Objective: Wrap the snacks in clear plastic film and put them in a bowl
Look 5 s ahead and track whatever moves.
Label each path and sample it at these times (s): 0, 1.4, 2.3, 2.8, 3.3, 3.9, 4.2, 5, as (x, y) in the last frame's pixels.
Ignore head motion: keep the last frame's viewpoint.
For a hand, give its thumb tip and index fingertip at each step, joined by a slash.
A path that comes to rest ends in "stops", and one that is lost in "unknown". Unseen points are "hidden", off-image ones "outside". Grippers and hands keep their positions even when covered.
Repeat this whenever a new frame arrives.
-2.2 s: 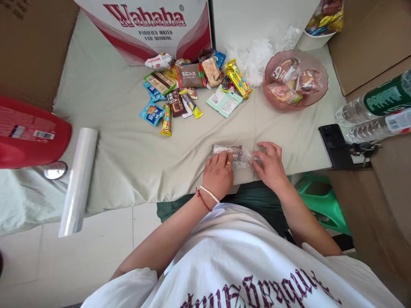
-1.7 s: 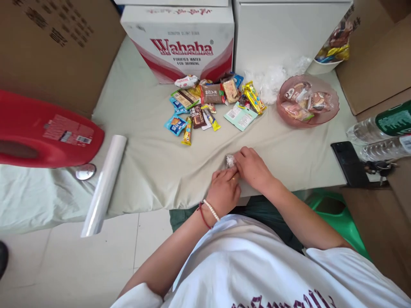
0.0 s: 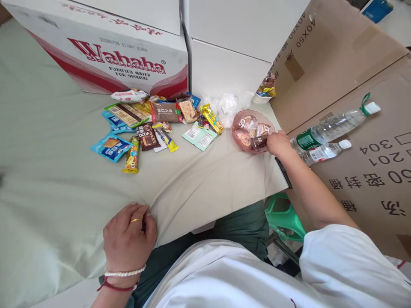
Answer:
clear plastic film sheet: hidden (198, 193) (209, 196) (206, 191) (205, 187) (198, 185) (192, 189) (195, 195)
left hand: (149, 214)/(152, 207) (208, 198)/(196, 182) (200, 191)/(195, 193) (182, 191)/(176, 189) (176, 186)/(173, 190) (166, 187)/(157, 191) (159, 190)/(149, 196) (154, 181)/(143, 188)
right hand: (265, 141)/(268, 144) (203, 189)/(208, 189) (222, 193)/(224, 184) (229, 181)/(230, 183) (230, 181)/(231, 181) (225, 179)/(222, 173) (214, 179)/(214, 180) (234, 186)/(234, 178)

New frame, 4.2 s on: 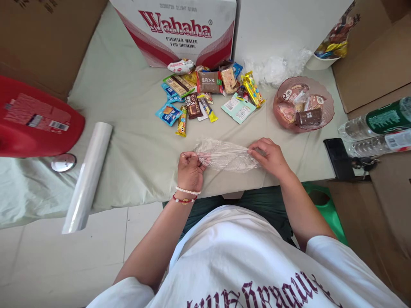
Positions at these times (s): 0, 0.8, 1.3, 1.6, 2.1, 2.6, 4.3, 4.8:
dark brown cocoa snack bar: (193, 106) (193, 106) (193, 106) (193, 106) (193, 106) (193, 106) (214, 42) (216, 66)
left hand: (199, 152)/(192, 156) (196, 143)/(188, 149) (226, 159)/(219, 163) (213, 148)/(212, 160) (192, 156)/(185, 152) (211, 172)/(204, 150) (206, 178)/(201, 155) (206, 177)/(201, 156)
right hand: (247, 151)/(246, 152) (268, 160)/(269, 153) (239, 169)/(234, 169) (243, 162)/(245, 165) (259, 158)/(262, 161) (266, 160)/(269, 164) (220, 44)/(222, 48) (217, 72)/(219, 68)

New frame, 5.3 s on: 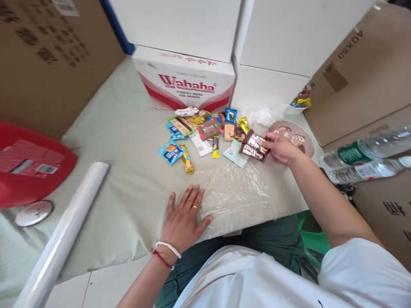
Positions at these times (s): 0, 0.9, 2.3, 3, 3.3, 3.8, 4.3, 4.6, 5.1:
dark brown cocoa snack bar: (256, 146) (270, 186) (284, 192) (231, 194) (231, 197) (231, 197) (234, 196) stops
clear plastic film sheet: (236, 195) (236, 195) (236, 195) (236, 195) (236, 195) (236, 195) (234, 196) (237, 197) (227, 184)
left hand: (209, 215)/(205, 191) (209, 214)/(205, 187) (212, 216)/(205, 189) (212, 224)/(203, 189) unknown
right hand: (257, 143)/(257, 141) (274, 189)/(273, 183) (284, 200)/(284, 187) (237, 203)/(228, 187) (239, 201)/(229, 190) (239, 203)/(229, 191) (263, 232)/(257, 217) (269, 215)/(263, 214) (253, 171)/(249, 165)

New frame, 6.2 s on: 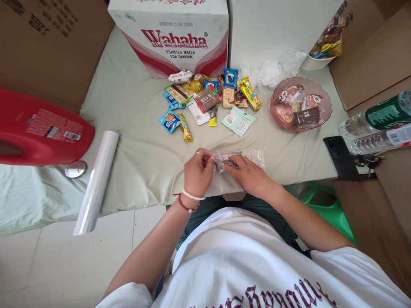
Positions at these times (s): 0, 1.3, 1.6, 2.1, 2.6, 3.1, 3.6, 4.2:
dark brown cocoa snack bar: (230, 162) (221, 154) (253, 133) (287, 113) stops
clear plastic film sheet: (238, 160) (221, 153) (253, 132) (287, 112) stops
clear plastic film sheet: hidden hidden hidden hidden hidden hidden (264, 59) (242, 159)
left hand: (212, 158)/(213, 158) (189, 179)/(190, 176) (191, 180)/(192, 176) (190, 179)/(191, 175) (189, 177)/(189, 175) (188, 176)/(189, 174) (188, 179)/(189, 177) (236, 164)/(230, 167)
right hand: (237, 174)/(222, 166) (211, 166)/(216, 155) (262, 133)/(254, 124) (282, 99)/(273, 103) (281, 103)/(276, 107) (248, 67)/(252, 70) (273, 42)/(275, 55) (258, 149)/(261, 156)

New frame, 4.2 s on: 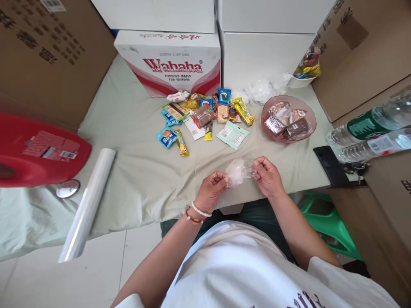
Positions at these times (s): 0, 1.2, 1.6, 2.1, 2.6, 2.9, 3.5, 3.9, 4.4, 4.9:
clear plastic film sheet: (238, 172) (243, 175) (244, 173) (240, 190) (237, 182) (229, 180) (236, 179) (244, 184) (218, 165) (219, 170)
left hand: (231, 177)/(226, 180) (237, 167)/(243, 169) (222, 163)/(217, 170) (233, 180)/(226, 183) (231, 184)/(227, 178) (211, 172)/(210, 177) (194, 165)/(194, 154) (228, 192)/(236, 166) (186, 181)/(190, 182) (196, 197)/(202, 193)
right hand: (252, 162)/(255, 168) (266, 162)/(263, 171) (279, 172)/(278, 179) (270, 195)/(274, 198) (244, 182)/(238, 173) (246, 174)/(245, 179) (255, 167)/(257, 171) (254, 183)/(252, 180) (249, 157)/(247, 163) (237, 179)/(242, 168)

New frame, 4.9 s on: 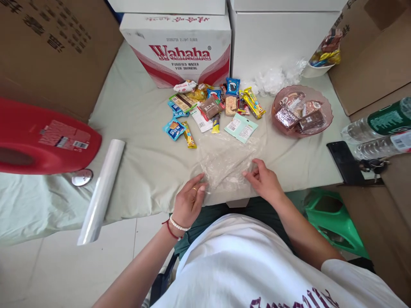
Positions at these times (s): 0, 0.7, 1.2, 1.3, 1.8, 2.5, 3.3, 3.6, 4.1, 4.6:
brown snack packet with red ends: (210, 107) (210, 107) (210, 107) (210, 107) (210, 107) (210, 107) (233, 102) (243, 100) stops
slim yellow and purple snack stick: (216, 124) (216, 124) (216, 124) (216, 124) (216, 124) (216, 124) (216, 124) (214, 123) (256, 99) (253, 108)
yellow snack bar: (252, 103) (252, 103) (252, 103) (252, 103) (252, 103) (252, 103) (252, 103) (252, 103) (254, 109) (255, 115)
left hand: (203, 190)/(209, 186) (199, 193)/(203, 193) (198, 202)/(200, 201) (187, 202)/(193, 202) (222, 171)/(222, 157) (212, 173)/(204, 154) stops
right hand: (244, 173)/(249, 162) (244, 181)/(245, 176) (266, 181)/(267, 177) (276, 177)/(277, 171) (220, 237)/(218, 238) (253, 162)/(247, 160) unknown

